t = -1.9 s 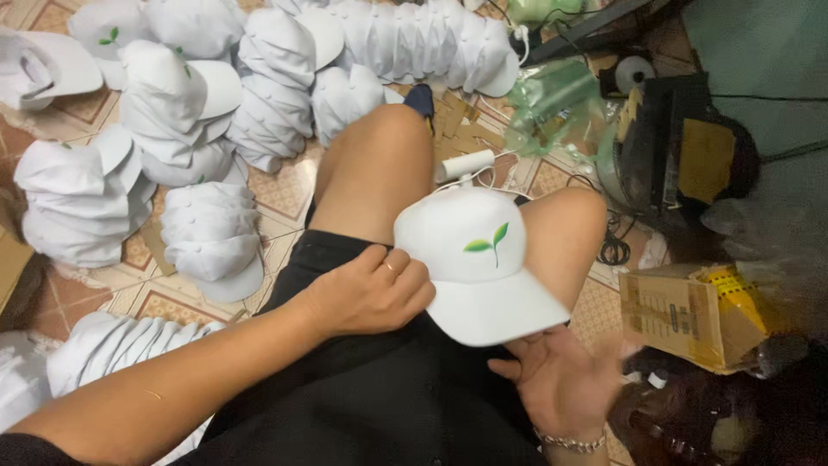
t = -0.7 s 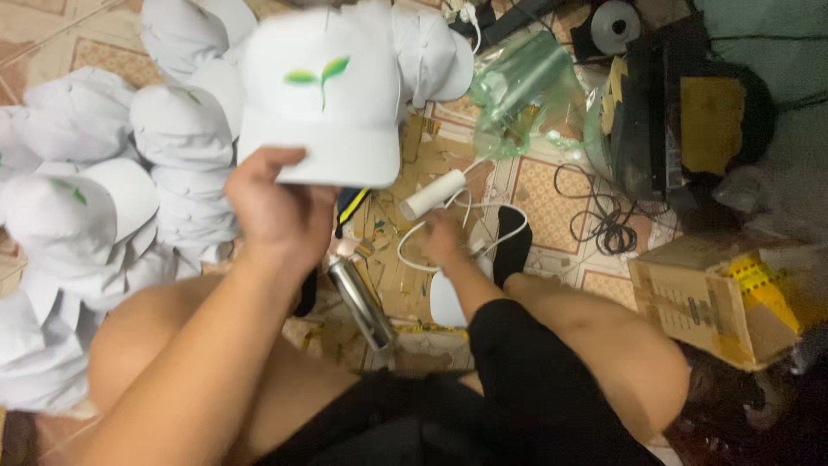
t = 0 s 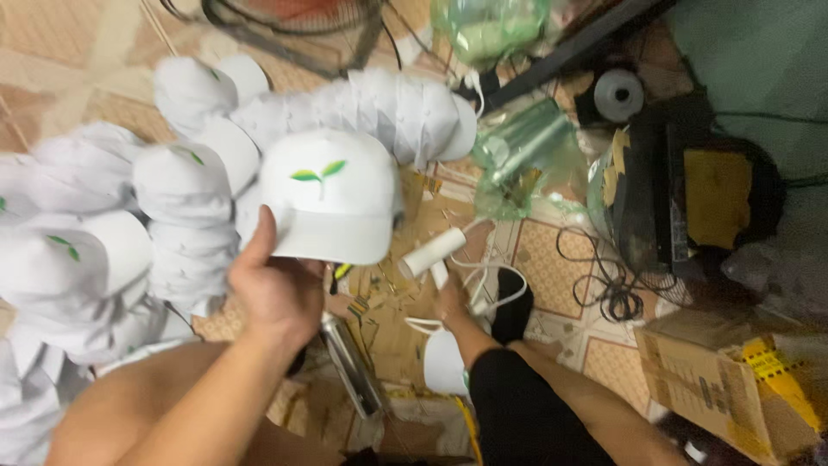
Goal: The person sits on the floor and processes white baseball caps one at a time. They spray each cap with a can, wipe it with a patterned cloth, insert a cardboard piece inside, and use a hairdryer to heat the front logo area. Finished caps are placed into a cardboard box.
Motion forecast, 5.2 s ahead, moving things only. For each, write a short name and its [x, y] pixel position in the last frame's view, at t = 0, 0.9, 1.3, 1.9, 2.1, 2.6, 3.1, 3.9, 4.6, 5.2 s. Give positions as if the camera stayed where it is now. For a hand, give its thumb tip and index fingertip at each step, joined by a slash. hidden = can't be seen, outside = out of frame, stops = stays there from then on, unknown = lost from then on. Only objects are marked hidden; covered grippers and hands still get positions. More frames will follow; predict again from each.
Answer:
white cap with green sprout logo: [329, 197] [339, 184] [328, 180] [406, 189] [411, 199] [421, 201] [421, 208] [425, 208] [418, 212] [407, 214]
white hairdryer-like handheld steamer: [435, 259] outside [730, 331] [689, 278] [659, 316] [678, 280] [650, 295] [579, 318] [616, 311] [681, 296]
left hand: [268, 217]/[292, 197] [135, 253]/[237, 141] [135, 263]/[222, 140] [242, 236]/[323, 142] [245, 237]/[329, 145] [260, 243]/[341, 153] [271, 251]/[348, 163] [400, 280]/[417, 220] [377, 282]/[402, 230] [341, 278]/[376, 219]
right hand: [440, 285]/[447, 272] [645, 356]/[674, 308] [610, 283]/[592, 274] [567, 274]/[570, 305] [559, 289]/[568, 312] [565, 277]/[569, 290] [553, 283]/[556, 292] [529, 288]/[533, 296] [543, 296]/[549, 298] [569, 290]/[562, 285]

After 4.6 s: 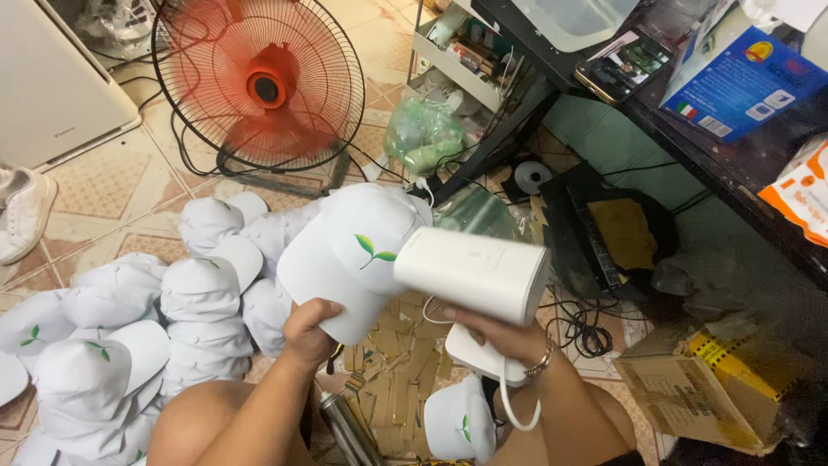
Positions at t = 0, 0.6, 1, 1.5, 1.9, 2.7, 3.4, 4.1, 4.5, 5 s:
white cap with green sprout logo: [354, 256] [349, 260] [345, 261] [347, 257] [355, 250] [365, 241] [367, 240] [367, 243] [371, 241] [379, 250]
watermelon-patterned cloth pad: hidden hidden hidden hidden hidden hidden hidden hidden [327, 236] [344, 240]
white hairdryer-like handheld steamer: [472, 285] [488, 257] [479, 277] [480, 266] [470, 271] [454, 279] [456, 275] [468, 277] [472, 268] [454, 288]
left hand: [330, 305]/[347, 272] [305, 306]/[329, 268] [300, 306]/[324, 268] [306, 303]/[330, 267] [344, 299]/[351, 256] [378, 297]/[371, 256] [393, 303]/[382, 270] [394, 305]/[383, 274] [385, 311]/[377, 270] [366, 317]/[376, 265]
right hand: [455, 306]/[464, 311] [459, 290]/[459, 290] [457, 306]/[460, 310] [449, 305]/[455, 308] [438, 302]/[445, 301] [427, 299]/[431, 299] [424, 299]/[426, 298] [428, 304]/[435, 317] [434, 302]/[439, 302] [439, 307]/[445, 298]

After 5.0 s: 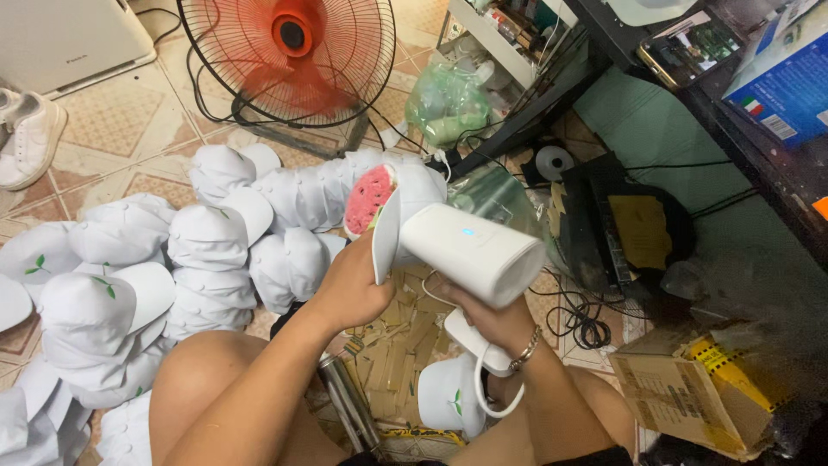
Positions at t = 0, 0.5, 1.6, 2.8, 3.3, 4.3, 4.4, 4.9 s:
white cap with green sprout logo: [404, 214] [409, 218] [411, 218] [347, 227] [351, 193] [266, 190] [264, 191] [286, 198]
watermelon-patterned cloth pad: [369, 199] [378, 195] [381, 183] hidden hidden hidden hidden hidden
white hairdryer-like handheld steamer: [472, 261] [511, 253] [508, 273] [537, 273] [514, 259] [394, 313] stops
metal spray can: [348, 405] [348, 405] [348, 405] [348, 405] [348, 405] [348, 405] [348, 392] [345, 358]
left hand: [384, 280]/[399, 228] [382, 293]/[402, 231] [369, 291]/[389, 226] [239, 259]/[278, 197] [268, 240]/[297, 179] [229, 241]/[237, 229] [228, 238]/[237, 220] [252, 251]/[264, 227]
right hand: [455, 279]/[462, 271] [471, 283]/[475, 284] [479, 302]/[480, 299] [503, 320]/[497, 313] [478, 294]/[477, 298] [362, 347]/[365, 339] [339, 375]/[350, 348] [332, 363]/[358, 326]

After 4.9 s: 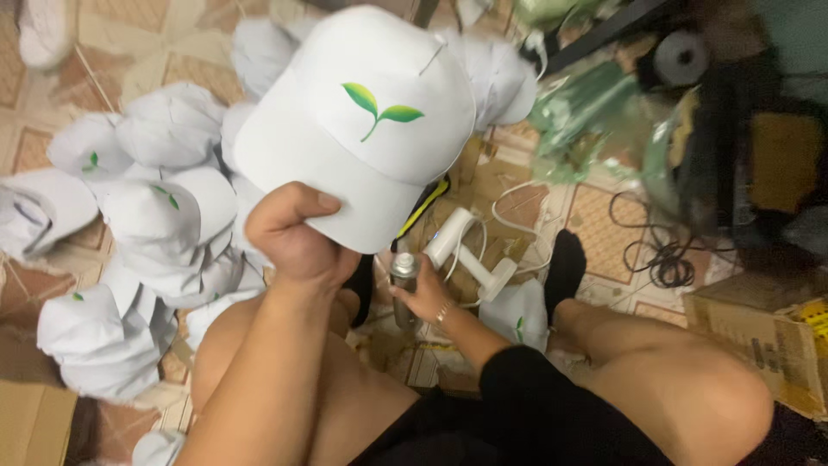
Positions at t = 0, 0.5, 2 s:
white cap with green sprout logo: [360, 127] [456, 235] [474, 413]
metal spray can: [405, 287] outside outside
left hand: [319, 201]/[331, 168] [375, 281]/[403, 207] outside/[442, 405]
right hand: [390, 290]/[417, 253] outside/[655, 377] outside

